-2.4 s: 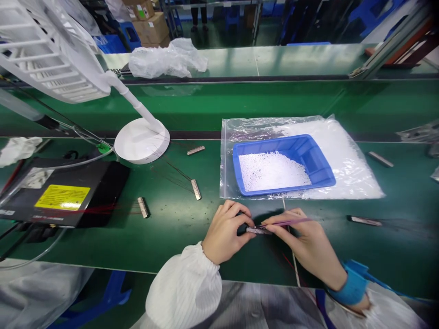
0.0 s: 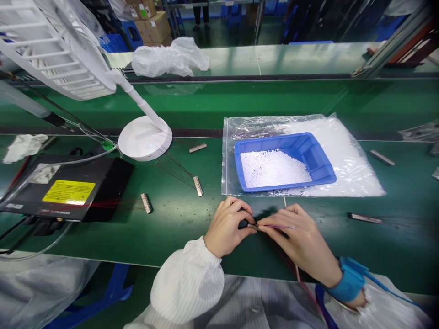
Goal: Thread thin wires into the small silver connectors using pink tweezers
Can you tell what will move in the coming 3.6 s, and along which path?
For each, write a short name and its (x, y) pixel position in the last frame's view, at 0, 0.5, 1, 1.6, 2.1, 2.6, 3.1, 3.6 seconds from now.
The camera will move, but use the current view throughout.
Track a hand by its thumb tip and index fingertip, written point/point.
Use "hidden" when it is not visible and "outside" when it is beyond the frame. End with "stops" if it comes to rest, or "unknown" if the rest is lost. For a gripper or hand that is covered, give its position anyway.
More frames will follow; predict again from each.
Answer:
pink tweezers: (277, 228) (309, 171) (278, 164) stops
right hand: (265, 227)/(259, 227) (288, 177)/(284, 177) (266, 168)/(266, 171) (268, 165)/(269, 167) stops

